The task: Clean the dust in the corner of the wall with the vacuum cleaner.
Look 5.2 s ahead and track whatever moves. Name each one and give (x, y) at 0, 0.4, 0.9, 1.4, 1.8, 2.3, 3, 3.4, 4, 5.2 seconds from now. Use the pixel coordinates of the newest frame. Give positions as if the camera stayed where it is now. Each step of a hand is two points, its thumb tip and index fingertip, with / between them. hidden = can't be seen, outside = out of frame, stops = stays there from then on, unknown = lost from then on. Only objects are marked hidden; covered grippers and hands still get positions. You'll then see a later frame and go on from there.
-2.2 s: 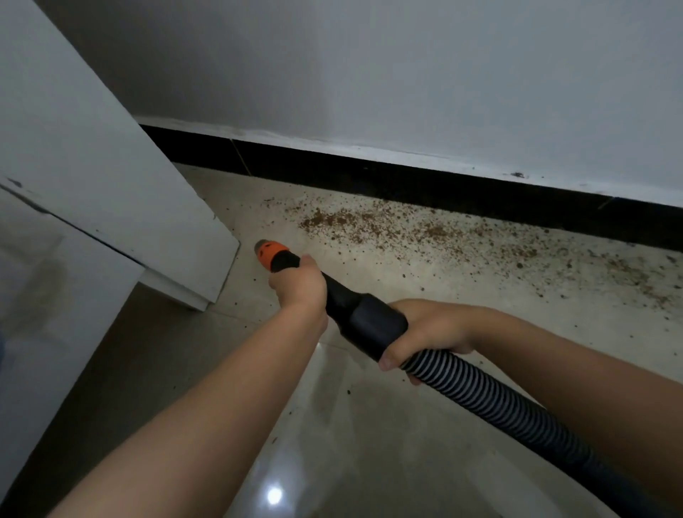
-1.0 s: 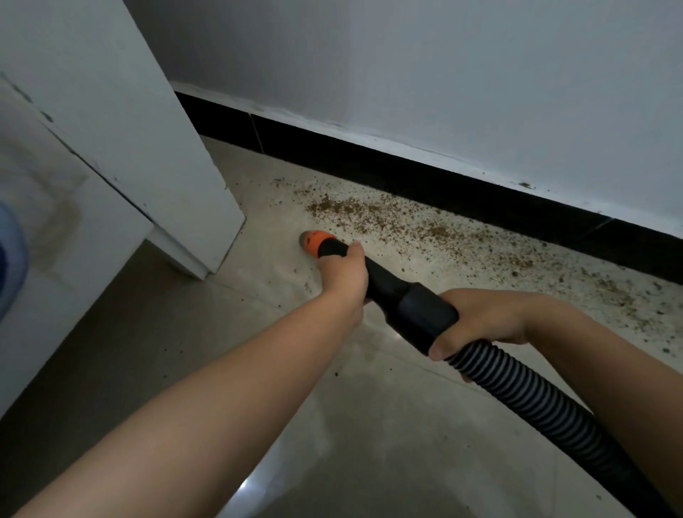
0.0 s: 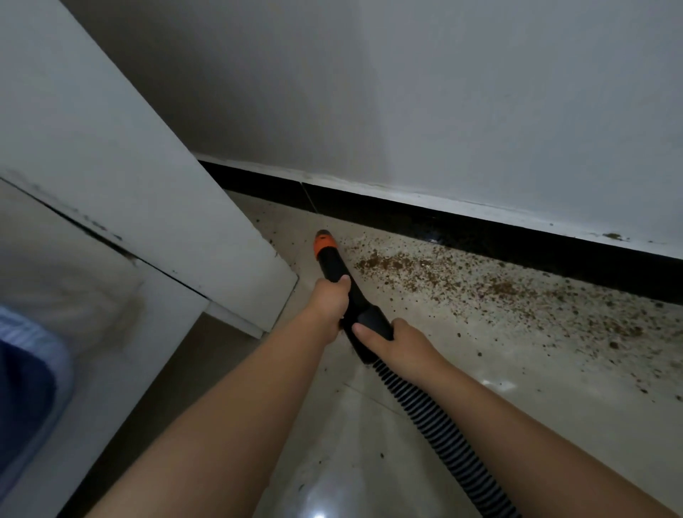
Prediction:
black vacuum hose with orange-tipped nozzle: (369, 321) (396, 305) (355, 283) (380, 306) (394, 294) (432, 327) (520, 370) (613, 426) (624, 420) (484, 329)
left hand: (344, 276)/(342, 282) (376, 259)/(368, 267) (330, 246)/(327, 254) (345, 272)/(332, 282) (368, 242)/(366, 255) (409, 266)/(409, 274) (490, 292)/(479, 296) (578, 329)/(561, 331) (594, 316)/(556, 315) (461, 259)/(436, 265)
right hand: (347, 320)/(373, 333) (380, 303)/(405, 312) (333, 281)/(351, 308) (364, 299)/(379, 337) (370, 293)/(394, 319) (410, 324)/(440, 353) (494, 367)/(535, 407) (588, 422)/(635, 472) (641, 431)/(614, 449) (483, 312)/(471, 345)

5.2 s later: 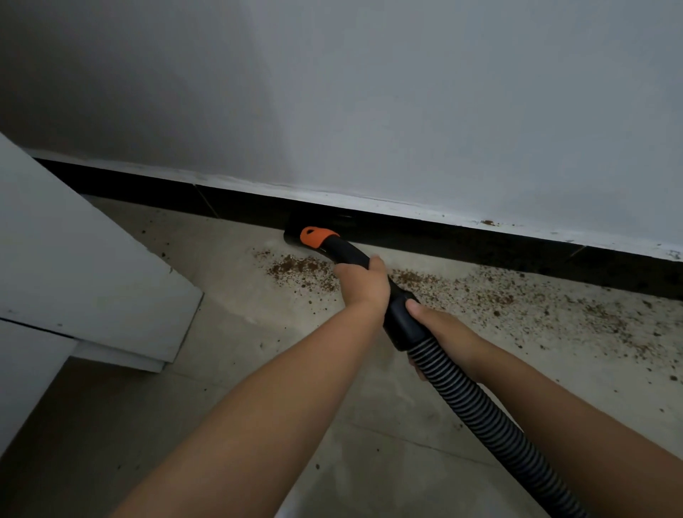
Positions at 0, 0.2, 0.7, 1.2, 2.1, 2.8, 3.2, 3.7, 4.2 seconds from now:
black vacuum hose with orange-tipped nozzle: (400, 318) (378, 311) (340, 302) (290, 295) (374, 326) (275, 293) (332, 325) (376, 325) (339, 329)
left hand: (373, 255)/(351, 262) (351, 249)/(333, 258) (313, 242)/(299, 251) (266, 239)/(261, 253) (353, 264)/(344, 268) (257, 238)/(254, 248) (305, 266)/(299, 269) (366, 266)/(350, 268) (312, 271)/(289, 272)
right hand: (399, 303)/(391, 336) (375, 297)/(369, 331) (333, 281)/(329, 312) (288, 273)/(290, 290) (376, 311)/(379, 327) (272, 276)/(286, 287) (329, 310)/(341, 327) (376, 313)/(388, 338) (333, 322)/(353, 333)

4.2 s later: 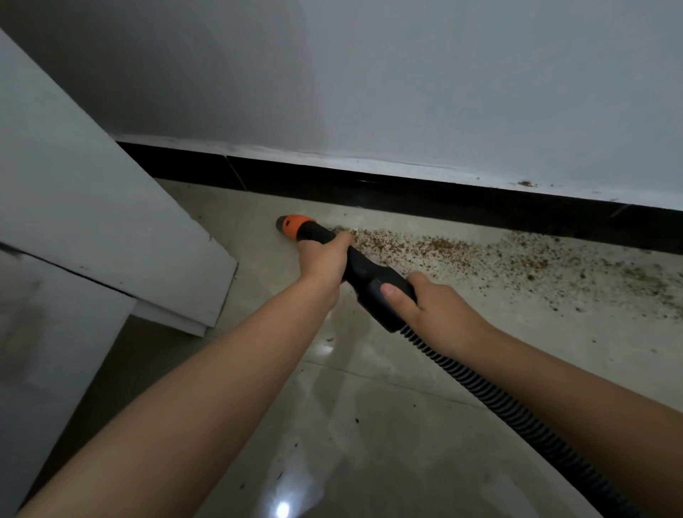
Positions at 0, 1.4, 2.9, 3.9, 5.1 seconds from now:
black vacuum hose with orange-tipped nozzle: (378, 290) (396, 295) (383, 280) (493, 363) (358, 337)
left hand: (348, 236)/(323, 239) (364, 231)/(343, 241) (351, 224)/(335, 233) (395, 316)/(386, 324) (293, 281)/(276, 294)
right hand: (376, 280)/(393, 292) (393, 286)/(415, 304) (380, 270)/(396, 287) (488, 338)/(500, 375) (351, 322)/(366, 334)

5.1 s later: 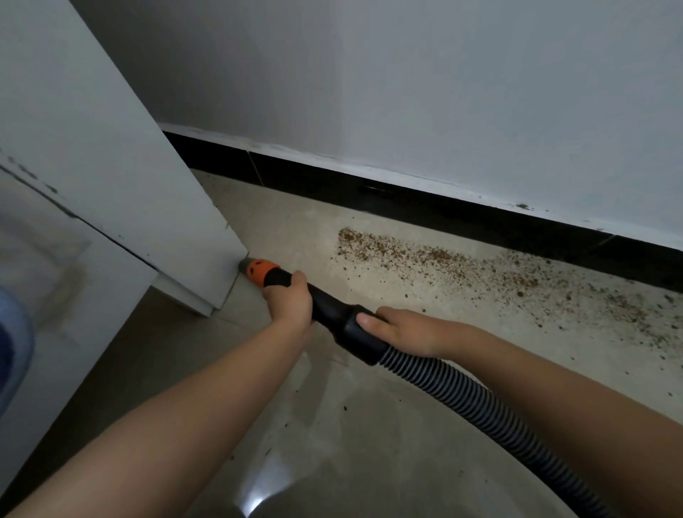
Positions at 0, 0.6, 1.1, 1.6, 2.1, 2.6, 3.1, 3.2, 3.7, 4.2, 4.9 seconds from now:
black vacuum hose with orange-tipped nozzle: (354, 330) (378, 327) (427, 338) (422, 317) (425, 316) (424, 335) (452, 361) (444, 351) (440, 328) (409, 340) (420, 338)
left hand: (299, 273)/(282, 283) (315, 278)/(295, 288) (372, 264)/(358, 272) (383, 243)/(371, 251) (373, 248)/(357, 255) (370, 266)/(361, 273) (400, 281)/(395, 292) (395, 273)/(389, 284) (402, 249)/(392, 261) (357, 267)/(343, 275) (355, 277)/(344, 290)
right hand: (350, 314)/(362, 329) (367, 331)/(376, 340) (425, 340)/(428, 345) (407, 317)/(426, 325) (414, 314)/(422, 321) (406, 339)/(419, 348) (435, 380)/(448, 385) (426, 363)/(435, 370) (420, 334)/(438, 340) (393, 349)/(400, 349) (419, 357)/(417, 358)

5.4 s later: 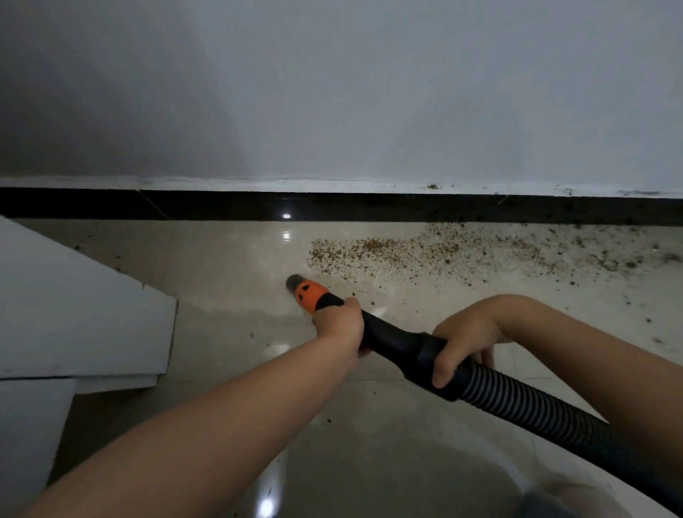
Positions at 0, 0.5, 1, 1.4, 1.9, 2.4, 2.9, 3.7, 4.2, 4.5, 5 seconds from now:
black vacuum hose with orange-tipped nozzle: (425, 359) (421, 354) (403, 355) (417, 389) (458, 428) (466, 427) (422, 384) (380, 348) (425, 360) (428, 370) (425, 362)
left hand: (352, 300)/(340, 310) (359, 303)/(344, 310) (349, 293)/(328, 302) (353, 316)/(334, 325) (384, 331)/(373, 341) (401, 325)/(399, 342) (360, 295)/(356, 307) (336, 262)/(336, 277) (368, 284)/(372, 297) (377, 287)/(375, 302) (377, 279)/(372, 290)
right hand: (433, 388)/(430, 385) (411, 394)/(417, 358) (389, 385)/(393, 353) (403, 432)/(399, 401) (462, 489)/(449, 457) (462, 472)/(457, 450) (407, 433)/(403, 403) (351, 371)/(369, 363) (401, 391)/(417, 381) (403, 399)/(420, 391) (403, 388)/(425, 382)

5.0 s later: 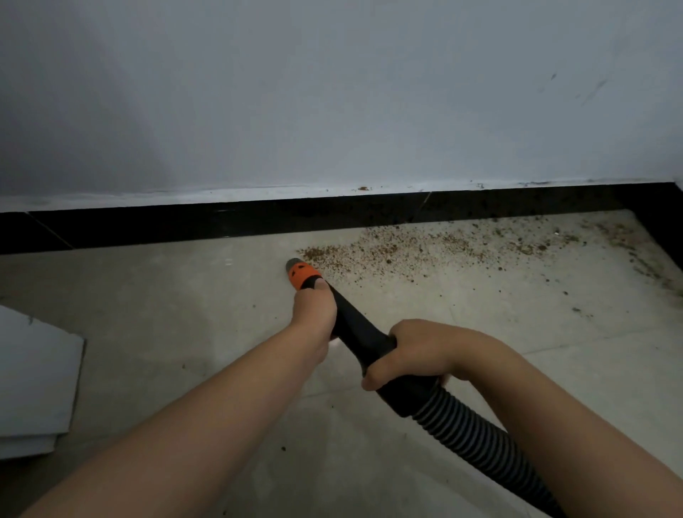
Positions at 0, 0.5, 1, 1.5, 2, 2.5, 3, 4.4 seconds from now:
black vacuum hose with orange-tipped nozzle: (378, 355) (417, 376) (374, 346) (370, 332) (406, 328) (436, 349) (415, 333) (375, 318)
left hand: (319, 278)/(317, 294) (346, 296)/(341, 310) (318, 269)/(313, 284) (329, 265)/(308, 275) (364, 265)/(353, 272) (386, 280)/(379, 291) (367, 260)/(352, 272) (334, 261)/(319, 271)
right hand: (357, 383)/(380, 375) (400, 410)/(413, 394) (360, 371)/(371, 363) (352, 352)/(376, 340) (395, 358)/(408, 338) (428, 378)/(425, 361) (404, 358)/(412, 335) (345, 342)/(367, 320)

